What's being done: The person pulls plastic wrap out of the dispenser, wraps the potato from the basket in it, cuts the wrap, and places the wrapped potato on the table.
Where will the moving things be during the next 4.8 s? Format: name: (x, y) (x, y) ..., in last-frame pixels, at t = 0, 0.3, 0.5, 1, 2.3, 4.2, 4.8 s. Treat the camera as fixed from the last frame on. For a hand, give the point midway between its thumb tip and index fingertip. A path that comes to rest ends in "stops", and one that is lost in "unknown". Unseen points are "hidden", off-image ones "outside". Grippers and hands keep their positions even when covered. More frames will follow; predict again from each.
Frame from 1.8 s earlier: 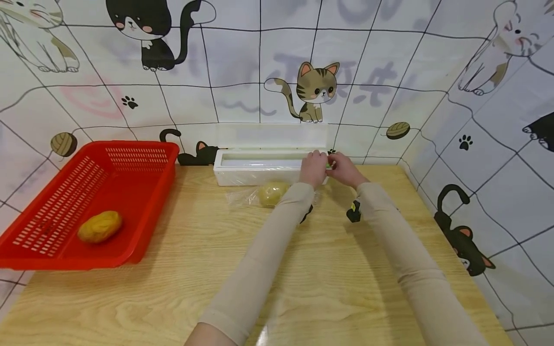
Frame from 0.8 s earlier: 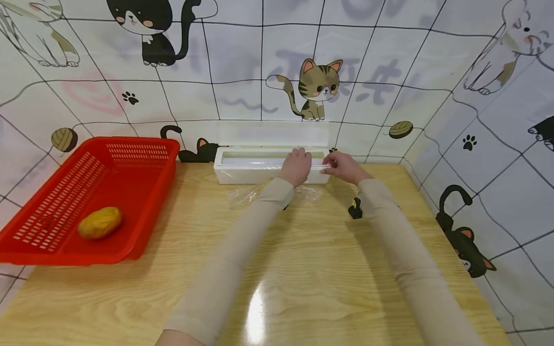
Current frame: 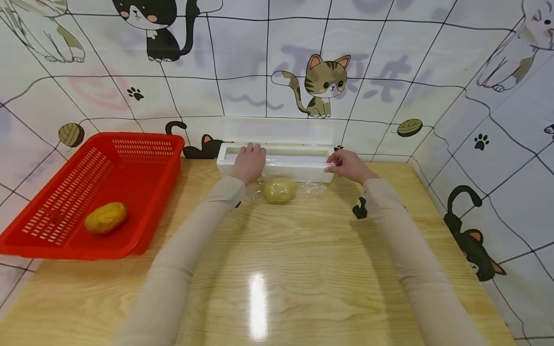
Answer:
right hand: (330, 168) (331, 168) (331, 168) (331, 167) (329, 184) (316, 182) (293, 192)

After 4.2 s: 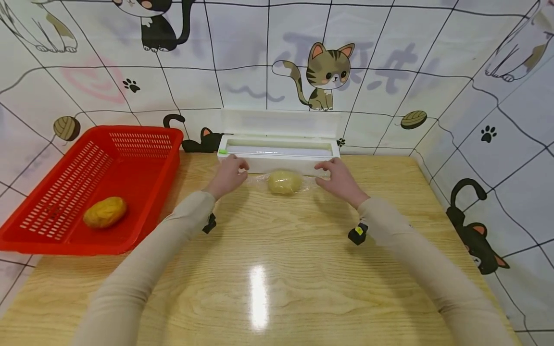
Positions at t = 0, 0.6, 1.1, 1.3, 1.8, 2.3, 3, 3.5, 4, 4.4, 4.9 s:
yellow potato: (284, 182) (285, 183) (286, 189) (287, 192) (290, 189) (292, 189) (290, 190) (289, 190) (289, 191) (285, 189) (288, 193)
clear plastic wrap sheet: (284, 182) (285, 183) (286, 189) (287, 192) (293, 193) (299, 199) (294, 200) (292, 198) (293, 200) (285, 192) (290, 196)
left hand: (253, 173) (285, 179) (283, 182) (288, 184) (289, 188) stops
right hand: (318, 176) (295, 187) (298, 201) stops

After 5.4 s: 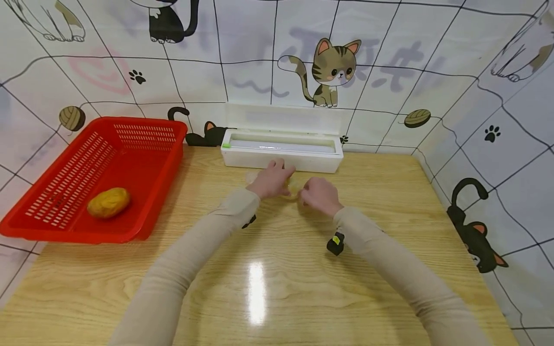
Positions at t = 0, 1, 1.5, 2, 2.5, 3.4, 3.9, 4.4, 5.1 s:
yellow potato: (293, 188) (293, 192) (291, 194) (290, 196) (288, 197) (283, 197) (286, 199) (285, 202) (290, 198)
clear plastic wrap sheet: (294, 191) (293, 193) (289, 197) (287, 197) (285, 199) (278, 205) (281, 211) (283, 211) (296, 207)
left hand: (295, 186) (293, 192) (291, 196) (292, 196) (291, 195) (293, 190) (289, 195) (283, 196) (292, 181)
right hand: (307, 197) (308, 194) (308, 187) (307, 187) (299, 178) (294, 189) (298, 198) (294, 201) (300, 196)

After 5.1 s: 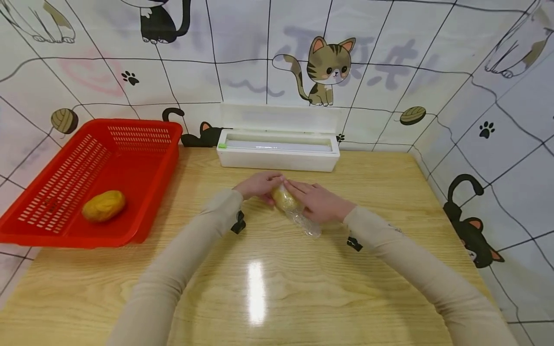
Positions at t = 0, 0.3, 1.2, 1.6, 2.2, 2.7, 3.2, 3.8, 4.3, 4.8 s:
left hand: (289, 180) (291, 184) (292, 193) stops
right hand: (297, 195) (299, 206) (306, 214) (300, 216) unknown

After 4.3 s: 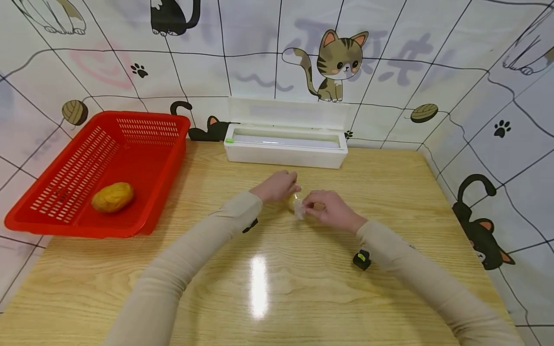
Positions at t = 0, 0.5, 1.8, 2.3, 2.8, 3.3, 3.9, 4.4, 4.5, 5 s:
yellow potato: (294, 200) (297, 200) (312, 206) (313, 206) (314, 205) (315, 205) (316, 206) (316, 206) (317, 202) (306, 205)
clear plastic wrap sheet: (297, 205) (299, 200) (312, 202) (314, 203) (315, 203) (317, 203) (317, 204) (317, 204) (317, 200) (306, 203)
left hand: (301, 188) (301, 187) (308, 206) (317, 195) (317, 196) (318, 200) (320, 198) (312, 204) (315, 204) (309, 200)
right hand: (306, 211) (308, 208) (319, 184) (322, 188) (325, 190) (326, 190) (327, 202) (324, 201) (322, 200) (314, 198)

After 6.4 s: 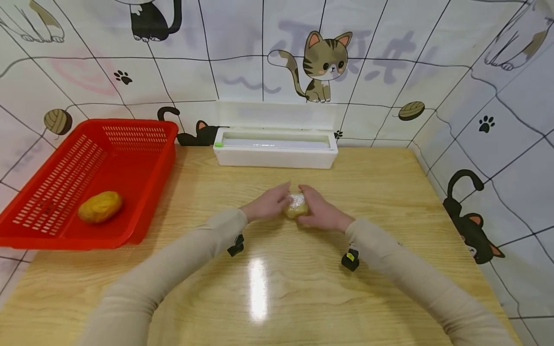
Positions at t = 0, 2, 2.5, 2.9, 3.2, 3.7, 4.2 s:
left hand: (295, 191) (306, 202) (306, 210) (303, 206) (294, 203) (290, 199) (295, 198)

